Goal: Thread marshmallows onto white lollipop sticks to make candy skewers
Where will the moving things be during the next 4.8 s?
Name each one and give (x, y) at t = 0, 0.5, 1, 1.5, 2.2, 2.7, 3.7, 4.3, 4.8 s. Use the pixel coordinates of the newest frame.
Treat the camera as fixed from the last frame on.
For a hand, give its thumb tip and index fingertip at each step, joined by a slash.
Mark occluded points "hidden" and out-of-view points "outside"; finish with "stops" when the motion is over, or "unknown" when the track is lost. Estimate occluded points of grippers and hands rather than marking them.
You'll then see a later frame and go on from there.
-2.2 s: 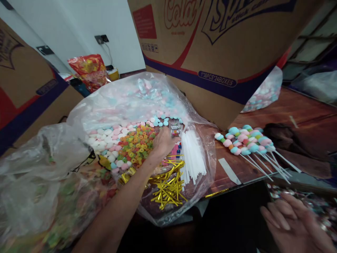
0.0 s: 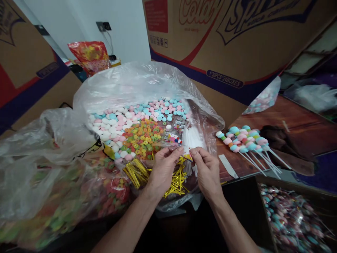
clear printed candy wrapper: (176, 148) (176, 148) (179, 152) (185, 151) (177, 149) (169, 145) (167, 148) stops
pastel marshmallow skewer: hidden hidden hidden hidden hidden (207, 156) (203, 165) (204, 165) (201, 168)
left hand: (185, 146)/(182, 146) (177, 146)/(172, 148) (174, 143)/(170, 146) (176, 143)/(175, 146) (167, 140)/(167, 144) (155, 137)/(159, 143) (153, 137)/(157, 141) (154, 138)/(159, 143) (153, 139)/(157, 146)
right hand: (190, 150)/(192, 161) (194, 154)/(195, 162) (197, 153)/(200, 165) (205, 150)/(208, 164) (258, 150)/(255, 152) (231, 171)/(228, 172) (227, 177)/(222, 174) (230, 180)/(225, 176) (223, 179)/(218, 180)

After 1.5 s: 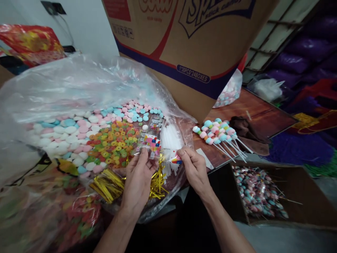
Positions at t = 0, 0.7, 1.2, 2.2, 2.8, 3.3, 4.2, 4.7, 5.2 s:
clear printed candy wrapper: (160, 155) (152, 153) (142, 151) (141, 154) (141, 155) (141, 155) (143, 154) (148, 154) (148, 153)
pastel marshmallow skewer: hidden hidden (181, 157) (179, 166) (180, 166) (177, 169) (163, 166) (156, 163) (152, 157)
left hand: (148, 147)/(150, 150) (138, 145)/(140, 149) (124, 144)/(131, 149) (120, 145)/(129, 148) (122, 145)/(131, 150) (120, 147)/(128, 153) (133, 146)/(145, 149) (146, 150)/(157, 155) (158, 151)/(161, 155)
right hand: (180, 150)/(184, 164) (228, 142)/(227, 143) (204, 169)/(201, 170) (202, 174)/(196, 172) (204, 177)/(199, 174) (198, 178)/(194, 179) (182, 178)/(178, 177) (171, 179)/(168, 185) (166, 173)/(164, 174)

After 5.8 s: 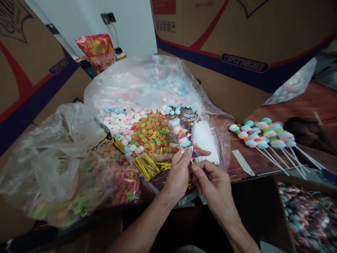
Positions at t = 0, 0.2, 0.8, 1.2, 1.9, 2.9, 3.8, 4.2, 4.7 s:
clear printed candy wrapper: (181, 137) (179, 138) (158, 137) (169, 135) (189, 139) (205, 142) (201, 177) (254, 164) hidden
pastel marshmallow skewer: (181, 137) (179, 138) (158, 137) (169, 135) (189, 139) (205, 142) (201, 177) (254, 164) hidden
gold twist tie: hidden hidden (183, 148) (188, 137) (184, 156) (194, 160) (212, 151) hidden hidden
left hand: (193, 146)/(202, 150) (191, 151)/(199, 149) (167, 153)/(163, 158) (170, 149)/(168, 152) (185, 155)/(180, 159) (196, 156)/(195, 155) (196, 137)/(208, 150) (248, 182)/(248, 179) (183, 123)/(179, 119)
right hand: (192, 164)/(194, 176) (189, 161)/(189, 166) (193, 144)/(188, 146) (197, 140)/(192, 142) (183, 154)/(190, 161) (196, 154)/(195, 158) (222, 153)/(218, 160) (239, 187)/(231, 190) unknown

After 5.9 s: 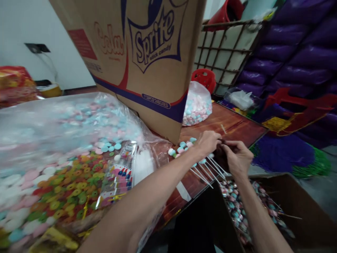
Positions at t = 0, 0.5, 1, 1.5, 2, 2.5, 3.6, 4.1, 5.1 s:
clear printed candy wrapper: hidden hidden (120, 162) (106, 195) (132, 211) (133, 206) (123, 198) (109, 193) (99, 196)
pastel marshmallow skewer: hidden hidden hidden hidden hidden hidden hidden (146, 204) (125, 208)
left hand: (221, 141)/(220, 142) (207, 149)/(211, 140) (120, 162)/(117, 160) (112, 186)/(114, 187) (133, 202)/(131, 201) (126, 201)/(130, 194) (104, 190)/(110, 190) (87, 189)/(96, 190) (99, 197)/(114, 192)

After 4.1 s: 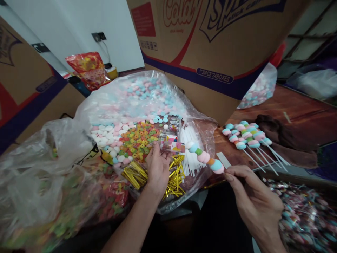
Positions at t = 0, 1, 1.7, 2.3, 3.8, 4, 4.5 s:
clear printed candy wrapper: (170, 146) (168, 144) (165, 141) (167, 141) (159, 148) (160, 148) (165, 144)
pastel marshmallow skewer: (205, 157) (184, 157) (173, 152) (172, 150) (161, 153) (162, 152) (165, 144)
left hand: (156, 139)/(161, 142) (170, 144)/(175, 145) (172, 145)/(179, 152) (175, 145)/(185, 152) (163, 142)/(166, 146) (165, 142)/(168, 148) (174, 150)/(185, 154)
right hand: (228, 174)/(226, 175) (202, 171)/(200, 173) (188, 175)/(186, 180) (183, 165)/(183, 172) (175, 182)/(178, 195) (176, 183)/(175, 195) (174, 170)/(176, 183)

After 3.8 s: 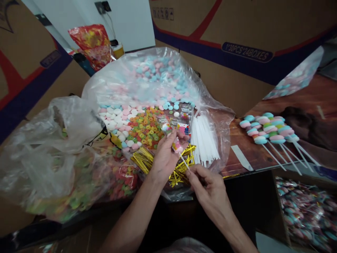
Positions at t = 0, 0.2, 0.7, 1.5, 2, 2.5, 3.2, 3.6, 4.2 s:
clear printed candy wrapper: (171, 134) (173, 134) (179, 131) (169, 137) (156, 135) (164, 132) (175, 129) (181, 130) (192, 137)
pastel marshmallow skewer: (173, 140) (175, 139) (179, 131) (169, 137) (156, 135) (164, 132) (175, 129) (181, 130) (192, 137)
gold twist tie: hidden hidden hidden hidden (176, 149) (178, 131) (175, 142) (181, 147) (188, 159)
left hand: (176, 128)/(179, 133) (178, 129)/(181, 135) (189, 137)/(200, 143) (174, 151)/(182, 149) (157, 148)/(158, 151) (164, 146)/(162, 147) (174, 144)/(169, 146) (178, 146)/(175, 148) (187, 153)/(184, 157)
right hand: (188, 171)/(190, 184) (189, 171)/(187, 183) (187, 158)/(188, 172) (184, 157)/(183, 167) (183, 141)/(179, 141) (182, 133)/(179, 134) (178, 148)/(181, 149) (180, 150)/(184, 154) (187, 154)/(192, 155)

